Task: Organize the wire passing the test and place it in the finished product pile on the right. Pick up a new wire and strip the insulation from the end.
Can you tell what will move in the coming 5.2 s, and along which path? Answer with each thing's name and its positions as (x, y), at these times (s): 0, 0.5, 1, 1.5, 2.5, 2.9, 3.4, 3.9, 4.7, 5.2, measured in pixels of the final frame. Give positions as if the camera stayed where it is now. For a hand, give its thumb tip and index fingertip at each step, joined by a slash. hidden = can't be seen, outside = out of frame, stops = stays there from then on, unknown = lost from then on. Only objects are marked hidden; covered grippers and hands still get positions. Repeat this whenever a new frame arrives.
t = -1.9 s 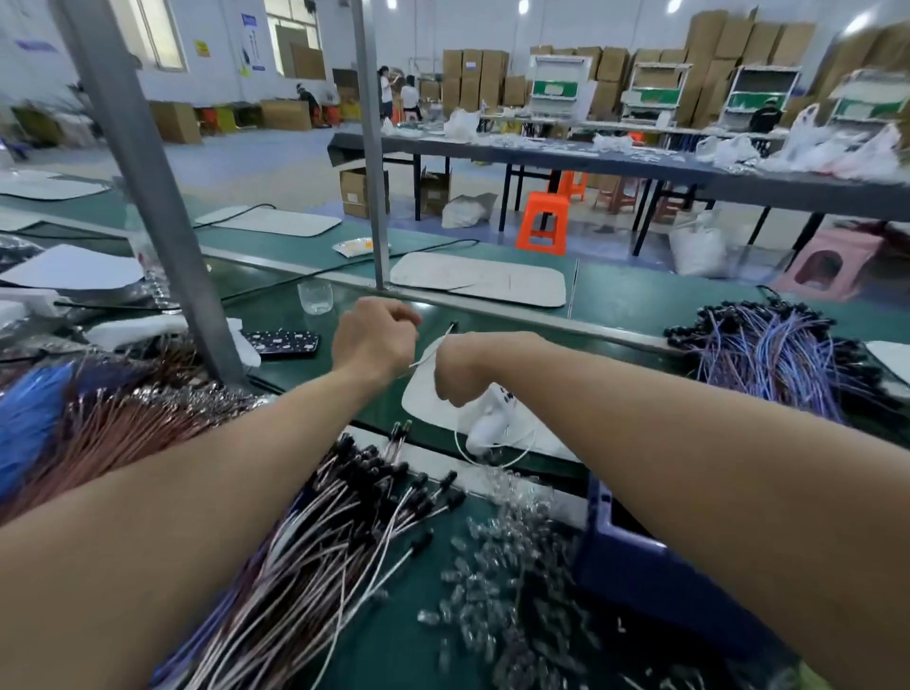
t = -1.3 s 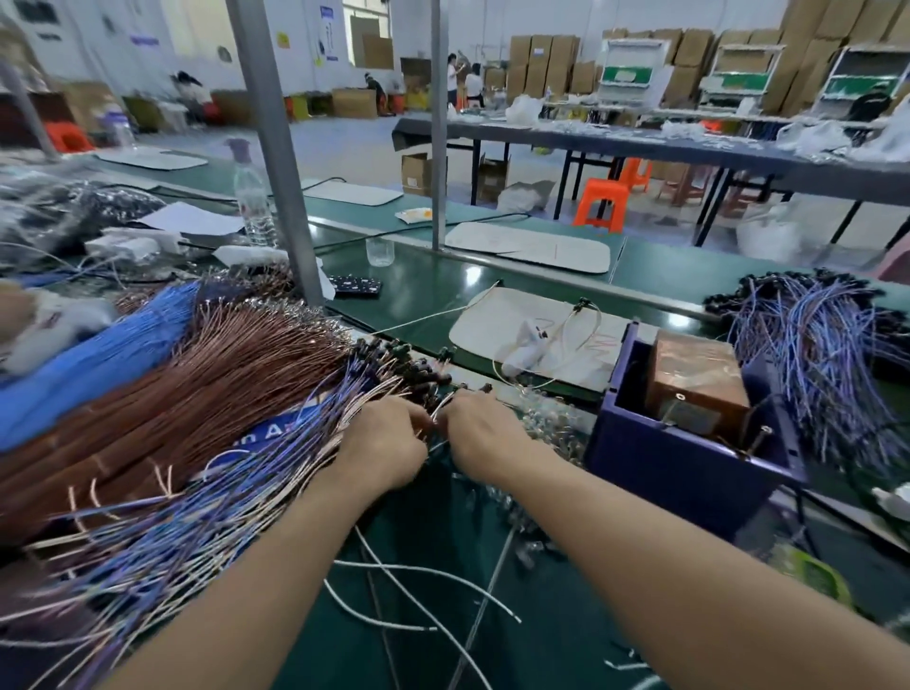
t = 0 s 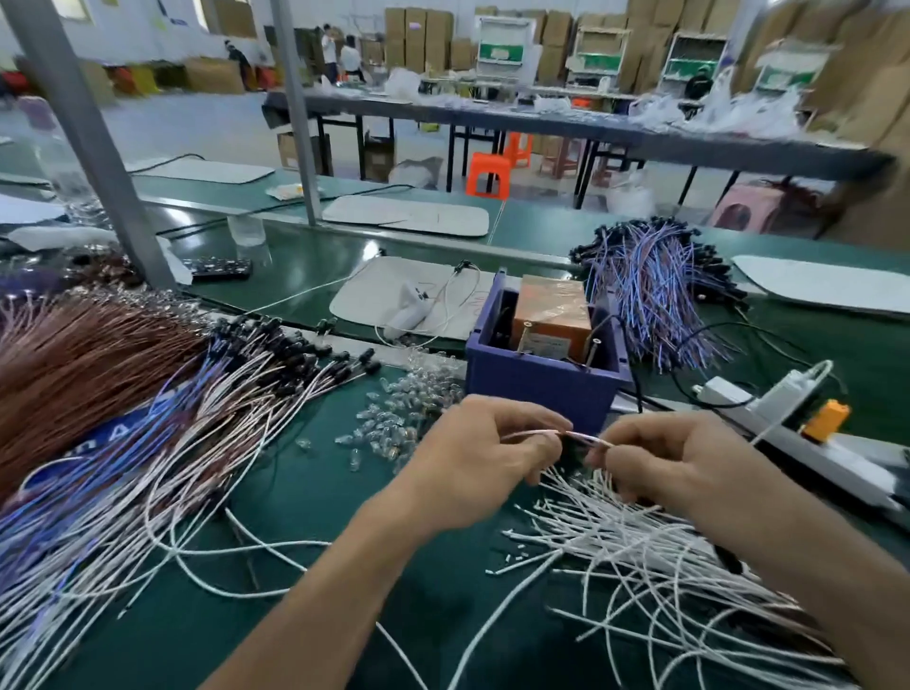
white and brown wire with black socket: (576, 435) (576, 439) (590, 466) (578, 453) (566, 490) (556, 483) (575, 478) (571, 493) (572, 507) (571, 509)
left hand: (553, 437)/(570, 430) (550, 442)/(564, 429) (565, 457)/(565, 448) (556, 447)/(551, 426) (438, 369)/(448, 367) (419, 388)/(442, 366) (460, 337)/(466, 348) (469, 380)/(480, 359) (492, 378)/(495, 372) (499, 380)/(507, 374)
right hand: (596, 455)/(585, 464) (588, 455)/(587, 461) (611, 432)/(603, 455) (593, 456)/(605, 479) (604, 498)/(604, 520) (638, 378)/(638, 403) (612, 366)/(620, 369) (620, 364)/(631, 381) (611, 361)/(619, 380) (610, 362)/(622, 384)

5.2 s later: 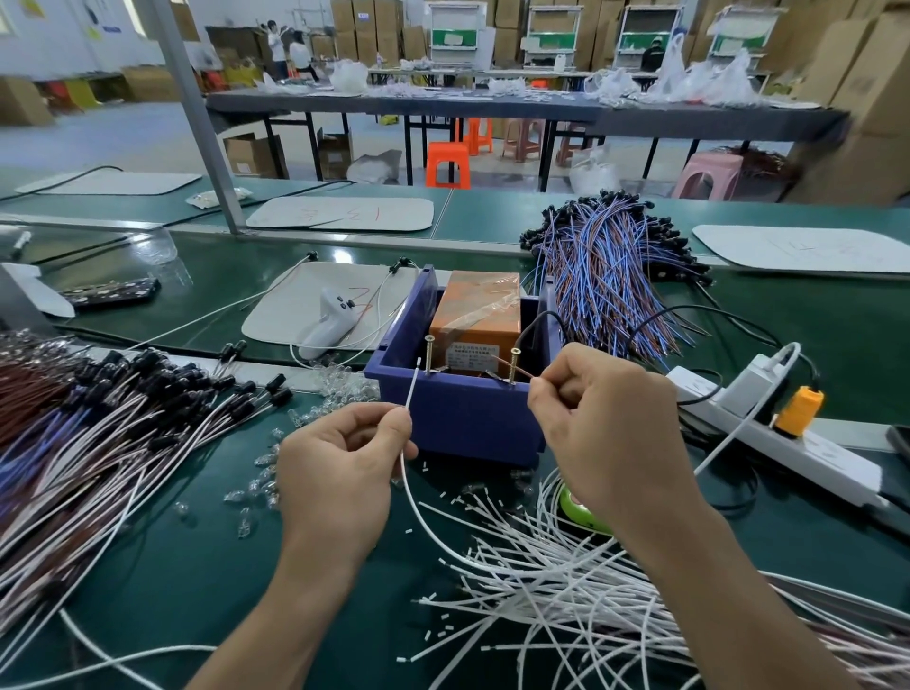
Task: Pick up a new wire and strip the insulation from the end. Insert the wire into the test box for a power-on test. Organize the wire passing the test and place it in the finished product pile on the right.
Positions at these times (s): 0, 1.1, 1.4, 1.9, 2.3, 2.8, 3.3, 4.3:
white and brown wire with black socket: (491, 570) (481, 562) (539, 502) (786, 554) (758, 621) hidden hidden hidden
bundle of white and brown wires: (675, 612) (675, 612) (675, 612) (675, 612) (675, 612) outside outside (810, 674)
left hand: (404, 409)/(406, 403) (367, 410)/(381, 407) (353, 405)/(335, 383) (522, 463)/(504, 458) (697, 579)/(639, 563) outside/(847, 560) outside/(834, 601) (766, 653)/(772, 629)
right hand: (532, 375)/(547, 402) (540, 421)/(552, 442) (628, 503)/(621, 523) outside outside/(788, 645) outside outside (808, 625)/(842, 659)

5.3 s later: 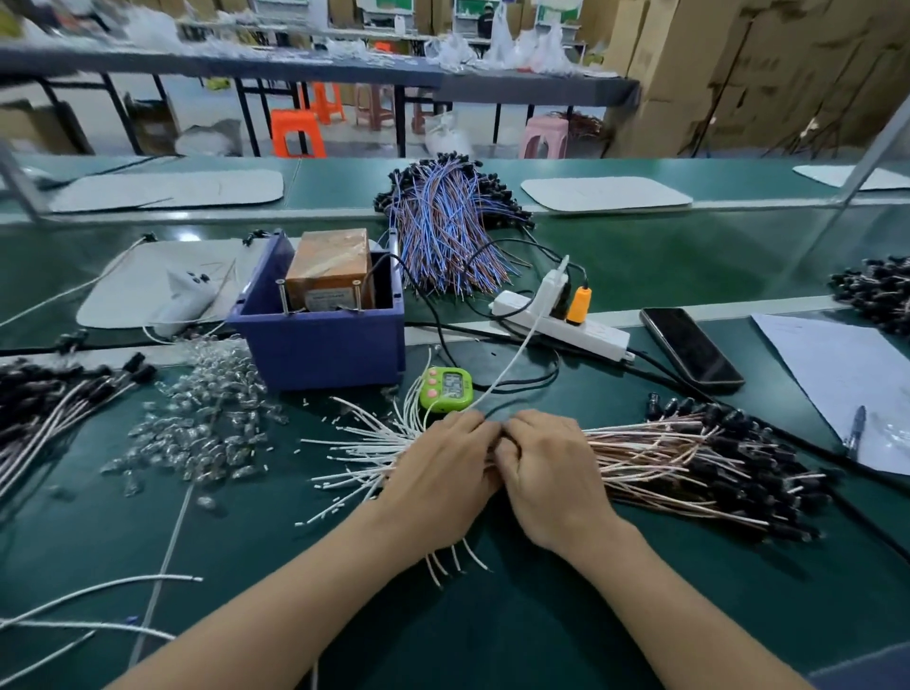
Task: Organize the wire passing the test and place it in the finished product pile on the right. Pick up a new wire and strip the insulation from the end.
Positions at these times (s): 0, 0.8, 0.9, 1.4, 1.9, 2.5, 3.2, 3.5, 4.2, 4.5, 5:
bundle of white and brown wires: (590, 458) (482, 436) stops
white and brown wire with black socket: hidden hidden hidden hidden hidden hidden hidden outside (27, 230) (276, 288) (363, 358)
left hand: (506, 459)/(506, 434) (51, 411)/(82, 397) outside/(8, 398) outside outside outside outside outside outside/(5, 255) (205, 319)/(215, 323) (333, 365)/(338, 362)
right hand: (506, 436)/(501, 447) (117, 401)/(63, 408) (97, 392)/(51, 386) outside outside outside (8, 374)/outside (18, 404)/(14, 412) (175, 141)/(149, 147) (366, 276)/(378, 282) (389, 346)/(386, 359)

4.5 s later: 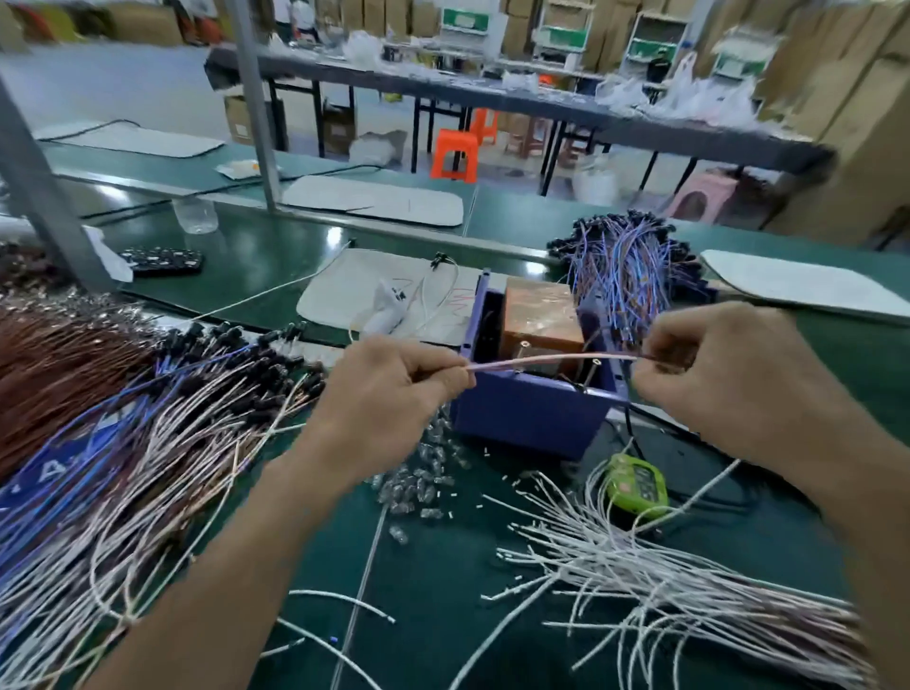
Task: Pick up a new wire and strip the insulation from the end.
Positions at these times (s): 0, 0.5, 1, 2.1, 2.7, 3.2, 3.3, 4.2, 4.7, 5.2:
white and brown wire with black socket: (540, 359) (598, 447) (583, 455) (601, 451) (560, 472) (618, 435) (626, 432) (611, 436) (612, 452) (596, 504)
left hand: (463, 369)/(474, 377) (567, 447)/(566, 441) (536, 450)/(535, 447) (542, 467)/(536, 473) (561, 473)/(547, 470) (505, 424)/(495, 415) (512, 437)/(494, 417) (431, 376)/(452, 374) (462, 403)/(478, 395) (478, 420)/(479, 411)
right hand: (636, 370)/(654, 382) (624, 441)/(627, 458) (604, 447)/(619, 504) (626, 423)/(616, 462) (557, 468)/(555, 497) (655, 435)/(662, 481) (663, 436)/(671, 481) (779, 328)/(748, 358) (699, 355)/(676, 403) (638, 392)/(645, 405)

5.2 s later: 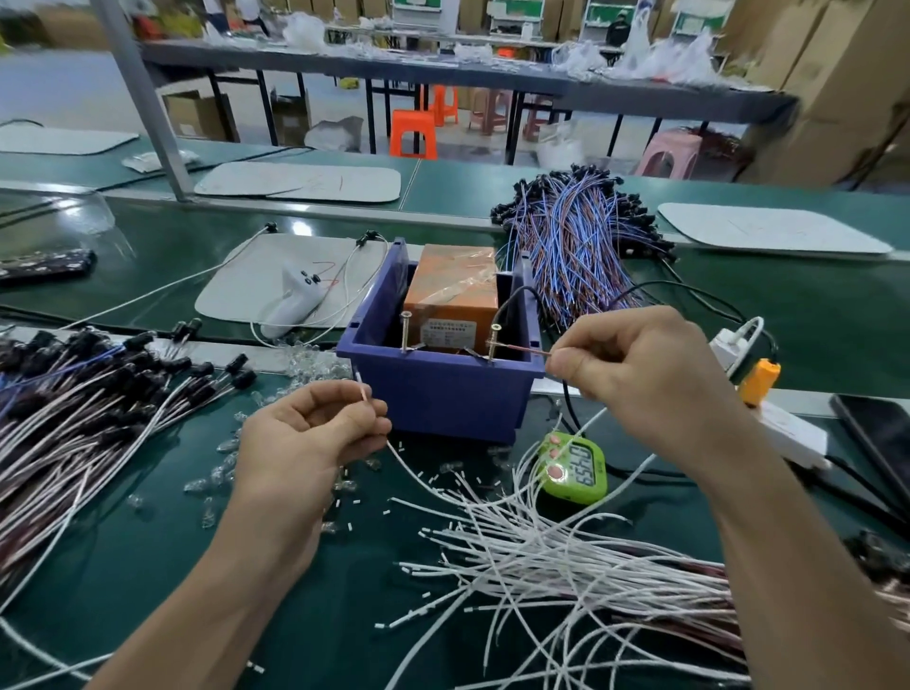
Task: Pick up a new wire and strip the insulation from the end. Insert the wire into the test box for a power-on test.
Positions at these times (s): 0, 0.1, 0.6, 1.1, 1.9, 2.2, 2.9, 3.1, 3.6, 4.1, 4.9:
white and brown wire with black socket: (505, 498) (499, 502) (492, 513) (496, 523) (508, 511) (505, 515) (523, 491) (524, 491) (536, 491) (456, 587) (560, 401)
left hand: (369, 411)/(366, 400) (373, 409)/(365, 397) (353, 383)/(360, 388) (384, 410)/(375, 402) (390, 385)/(397, 396) (392, 385)/(400, 394) (398, 381)/(407, 391) (402, 381)/(408, 386) (403, 390)/(411, 404) (352, 362)/(357, 379) (518, 491)/(526, 452)
right hand: (547, 358)/(553, 373) (543, 356)/(550, 373) (539, 350)/(548, 379) (536, 350)/(545, 380) (544, 347)/(558, 380) (548, 348)/(559, 382) (554, 351)/(560, 367) (546, 346)/(551, 361) (568, 328)/(579, 349) (433, 462)/(478, 526) (595, 271)/(611, 358)

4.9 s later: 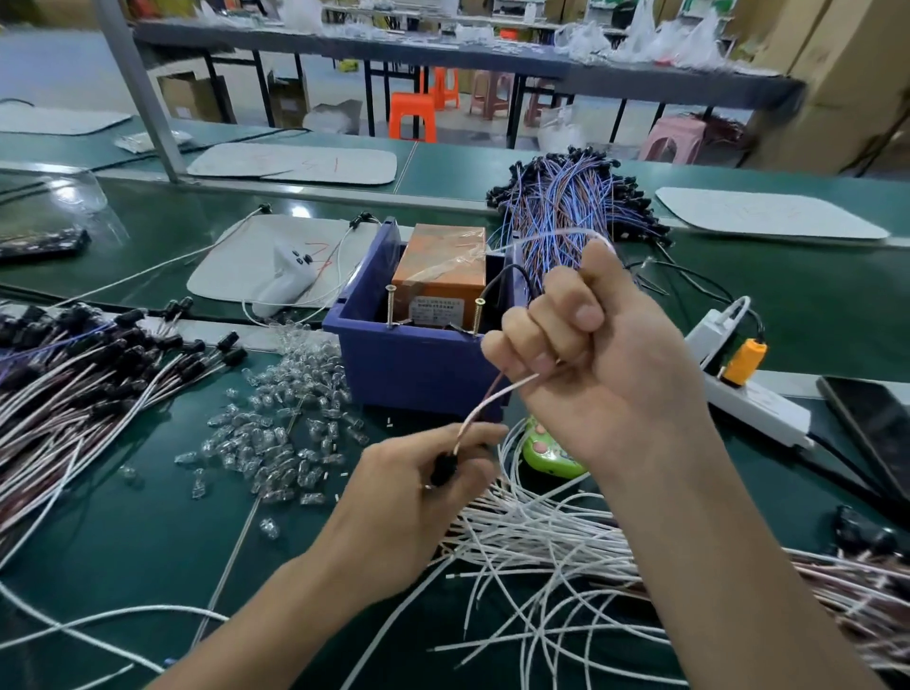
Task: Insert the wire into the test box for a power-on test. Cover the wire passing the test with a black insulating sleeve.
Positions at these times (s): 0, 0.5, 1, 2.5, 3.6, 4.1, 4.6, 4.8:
white and brown wire with black socket: (540, 373) (585, 386) (600, 492) (605, 516) hidden hidden hidden (642, 522)
left hand: (499, 462)/(508, 425) (439, 419)/(450, 405) (432, 420)/(422, 486) (435, 415)/(418, 482) unknown
right hand: (577, 244)/(588, 328) (626, 321)/(588, 366) (442, 469)/(409, 398) (434, 458)/(443, 477) unknown

